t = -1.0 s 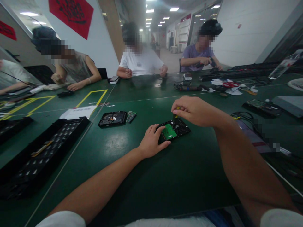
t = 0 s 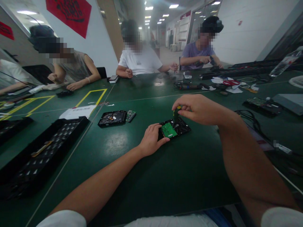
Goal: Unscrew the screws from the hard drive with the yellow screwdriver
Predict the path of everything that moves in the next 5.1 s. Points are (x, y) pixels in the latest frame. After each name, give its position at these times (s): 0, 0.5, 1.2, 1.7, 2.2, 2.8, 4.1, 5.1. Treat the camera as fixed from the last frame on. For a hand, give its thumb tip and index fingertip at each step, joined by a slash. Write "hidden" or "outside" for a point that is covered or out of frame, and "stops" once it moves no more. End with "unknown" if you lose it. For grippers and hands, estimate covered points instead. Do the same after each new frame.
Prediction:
left hand: (169, 138)/(164, 126) (169, 139)/(164, 126) (169, 138)/(164, 126) (170, 138)/(164, 126) (170, 138)/(164, 126) (169, 139)/(164, 126) (169, 140)/(164, 126) (169, 141)/(169, 129)

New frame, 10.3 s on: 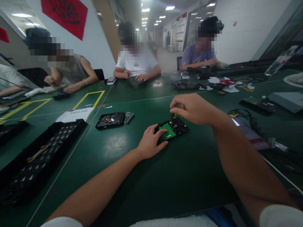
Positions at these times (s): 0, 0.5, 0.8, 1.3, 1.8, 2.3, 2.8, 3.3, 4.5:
right hand: (172, 110)/(172, 110) (171, 111)/(172, 109) (173, 110)/(172, 110) (173, 109)/(171, 108) (174, 109)/(168, 110) (167, 110)/(175, 111) (173, 108)/(169, 110) (169, 111)/(176, 111) (173, 118)/(169, 116)

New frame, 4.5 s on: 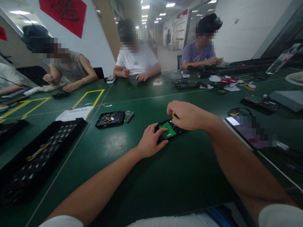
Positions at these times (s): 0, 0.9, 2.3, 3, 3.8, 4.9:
right hand: (174, 117)/(169, 115) (174, 114)/(175, 114) (172, 115)/(168, 112) (172, 116)/(168, 114) (171, 109)/(167, 109) (173, 110)/(169, 110)

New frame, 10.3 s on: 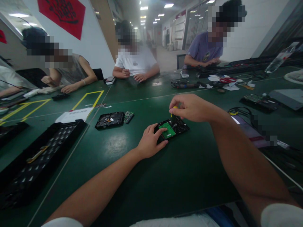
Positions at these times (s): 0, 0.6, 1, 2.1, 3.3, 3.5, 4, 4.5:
left hand: (167, 142)/(167, 129) (167, 142)/(167, 129) (167, 142)/(167, 129) (166, 142)/(167, 129) (166, 142)/(166, 129) (166, 142)/(167, 129) (168, 141)/(162, 124) (167, 140)/(162, 126)

